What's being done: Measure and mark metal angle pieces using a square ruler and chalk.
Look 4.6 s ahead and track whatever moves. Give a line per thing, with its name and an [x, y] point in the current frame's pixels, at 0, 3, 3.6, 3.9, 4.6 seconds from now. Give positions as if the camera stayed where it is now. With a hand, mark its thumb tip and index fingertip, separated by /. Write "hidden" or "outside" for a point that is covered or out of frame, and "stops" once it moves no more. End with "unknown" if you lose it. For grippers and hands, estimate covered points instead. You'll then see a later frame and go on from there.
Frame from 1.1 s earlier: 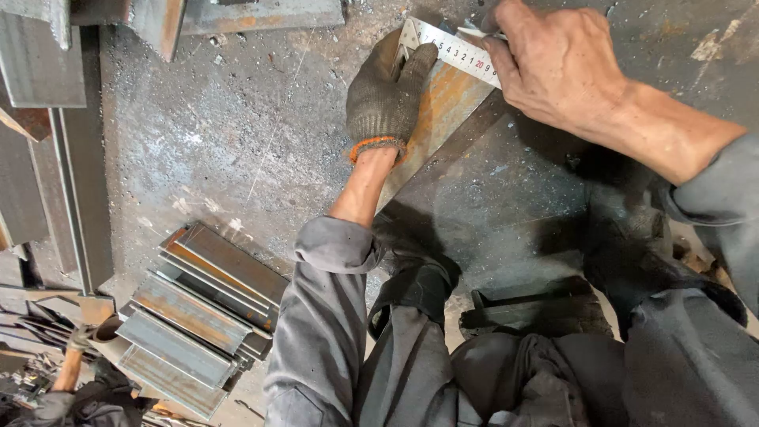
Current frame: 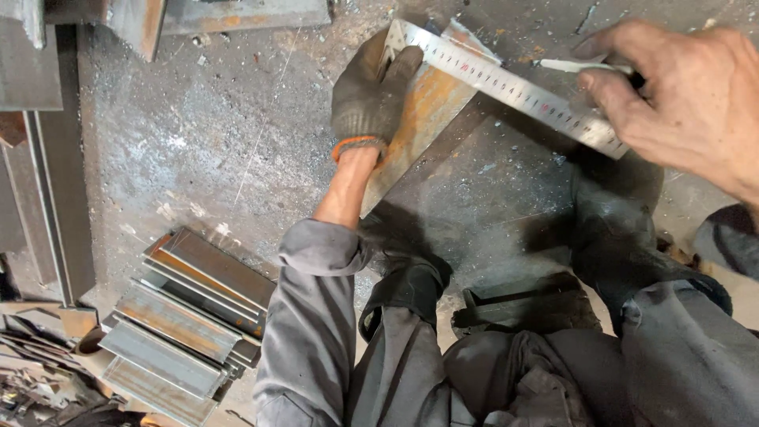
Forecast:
steel square ruler: [480, 74] outside outside outside outside
white chalk stick: [575, 66] [622, 56] [600, 71] [603, 77] [600, 80]
rusty steel angle piece: [423, 116] [170, 269] [233, 260] stops
left hand: [419, 56]/[397, 27] [218, 218]/[185, 228] outside outside outside
right hand: [595, 78]/[604, 63] [641, 70]/[624, 77] [625, 77]/[616, 79] [627, 79]/[617, 80] [623, 87]/[612, 87]

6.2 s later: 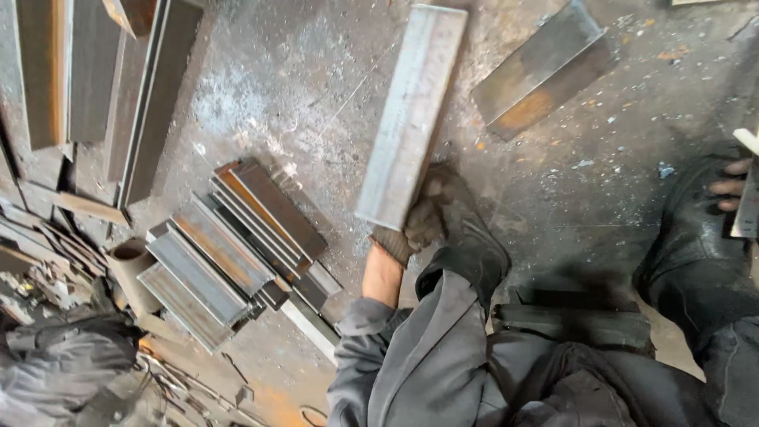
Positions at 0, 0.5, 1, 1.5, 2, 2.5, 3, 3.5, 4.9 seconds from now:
steel square ruler: [747, 208] outside outside outside outside [748, 96] [740, 80] [742, 119] [736, 117]
white chalk stick: [747, 141] outside outside outside [758, 159] [724, 157] [716, 146] [724, 146] [702, 164]
grey steel angle piece: [410, 116] [422, 137] [480, 147] [484, 129] [480, 124] [447, 121] [449, 120] [473, 119] [450, 125]
left hand: [410, 175]/[435, 170] [403, 179]/[432, 175] [510, 197]/[531, 211] [540, 206]/[556, 234] [456, 151]/[452, 148] [456, 111]/[410, 105] [472, 142]/[405, 120] [436, 118]/[417, 129] [398, 133]/[421, 130]

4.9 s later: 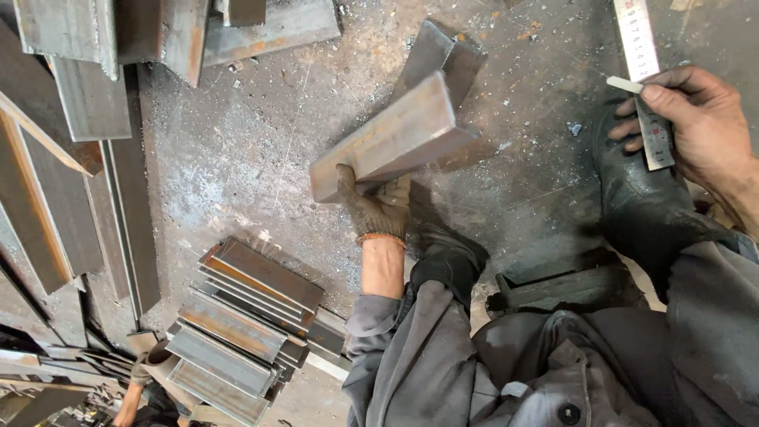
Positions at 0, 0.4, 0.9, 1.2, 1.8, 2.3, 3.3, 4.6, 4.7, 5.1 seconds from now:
steel square ruler: [634, 33] [635, 24] [625, 20] [621, 7] [494, 146] [474, 118] stops
white chalk stick: [626, 85] [627, 81] [622, 94] [626, 96] [564, 124] [541, 86] [539, 87] [535, 56] stops
grey steel angle piece: [391, 140] [408, 123] [450, 101] [442, 103] stops
left hand: [341, 170]/[367, 156] [422, 119]/[368, 97] [470, 137]/[433, 79] [457, 100]/[416, 71] [468, 166]/[460, 156] [441, 156]/[427, 153] [442, 161]/[432, 159] stops
right hand: [648, 92]/[642, 88] [649, 87]/[648, 93] [645, 100]/[637, 97] [642, 103]/[639, 100] [570, 146]/[561, 141] [552, 89]/[552, 79] [550, 91]/[552, 78] [544, 57]/[547, 43] stops

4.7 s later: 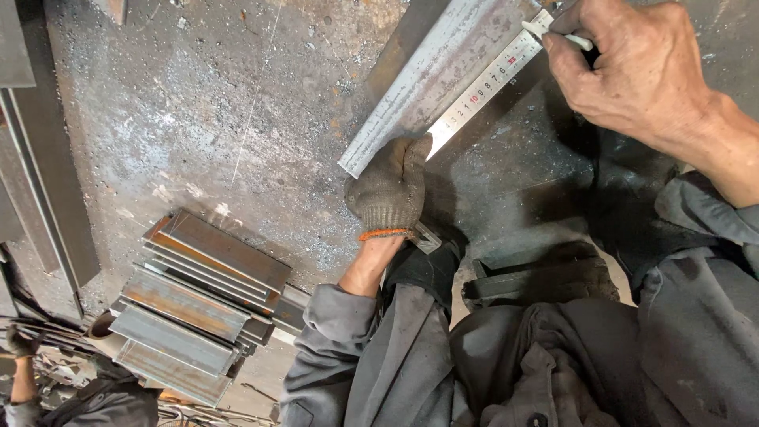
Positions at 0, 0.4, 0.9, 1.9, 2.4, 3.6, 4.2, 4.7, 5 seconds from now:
steel square ruler: [467, 104] [467, 104] [470, 106] [473, 109] [473, 103] [472, 77] [480, 66] [484, 55] [487, 63]
white chalk stick: [546, 33] [544, 31] [577, 47] [561, 75] [554, 86] [541, 86] [573, 102] [576, 91] [570, 51]
left hand: [428, 144]/[416, 144] [428, 143]/[417, 143] [429, 143]/[418, 145] [430, 147]/[418, 146] [428, 146]/[415, 150] [448, 61]/[401, 11] [428, 22]/outside [426, 13]/outside [434, 23]/outside
right hand: [555, 35]/[563, 23] [553, 37]/[558, 19] [562, 43]/[570, 32] [619, 10]/[603, 18] [581, 72]/[562, 23] [546, 110]/[543, 98] [553, 108]/[551, 97] [556, 102]/[560, 94] [580, 77]/[573, 70]

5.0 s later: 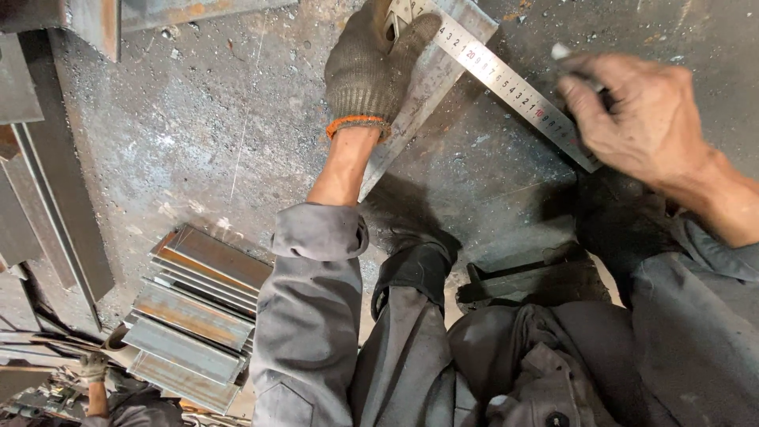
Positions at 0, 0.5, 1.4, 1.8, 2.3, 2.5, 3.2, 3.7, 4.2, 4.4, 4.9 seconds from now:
steel square ruler: [484, 64] [482, 68] [480, 59] [480, 30] [477, 52] [479, 54] [482, 54] [482, 50] [479, 54] [479, 59] [483, 64]
white chalk stick: [562, 53] [562, 44] [562, 24] [570, 18] [559, 74] [557, 81] [559, 82] [560, 81] [568, 24] [483, 6] hidden
left hand: [435, 25]/outside [435, 29]/outside [429, 14]/outside [420, 3]/[388, 3] [426, 11]/outside [427, 12]/outside [430, 12]/outside [429, 10]/outside [429, 14]/outside [428, 16]/outside [435, 25]/[404, 9]
right hand: [571, 77]/[564, 72] [478, 11]/[478, 7] [594, 58]/[572, 50] [571, 62]/[568, 48] [556, 103]/[549, 90] [552, 113]/[548, 96] [555, 112]/[552, 96] [556, 110]/[555, 95] [571, 64]/[563, 48] [517, 24]/[504, 8] [488, 21]/[506, 14]

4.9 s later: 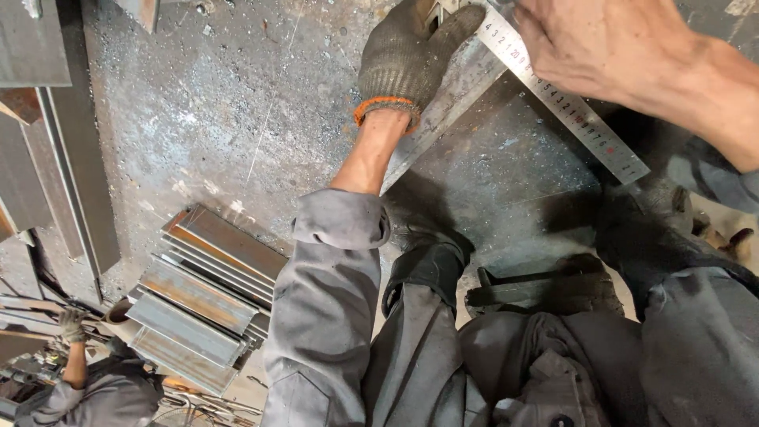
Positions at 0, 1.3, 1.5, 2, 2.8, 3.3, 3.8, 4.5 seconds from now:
steel square ruler: [522, 62] [523, 29] [521, 31] [520, 28] [520, 29] [511, 37] [498, 20] [515, 33]
white chalk stick: hidden [610, 51] [613, 52] [616, 50] [628, 39] outside outside [538, 20]
left hand: [478, 17]/[445, 0] outside outside outside outside [452, 7]/[424, 1] outside [460, 4]/outside
right hand: [537, 16]/[555, 9] [620, 70]/[618, 61] [620, 73]/[620, 64] [619, 70]/[622, 62] [626, 67]/[629, 56] [632, 30]/[625, 16] outside [599, 21]/[613, 31]

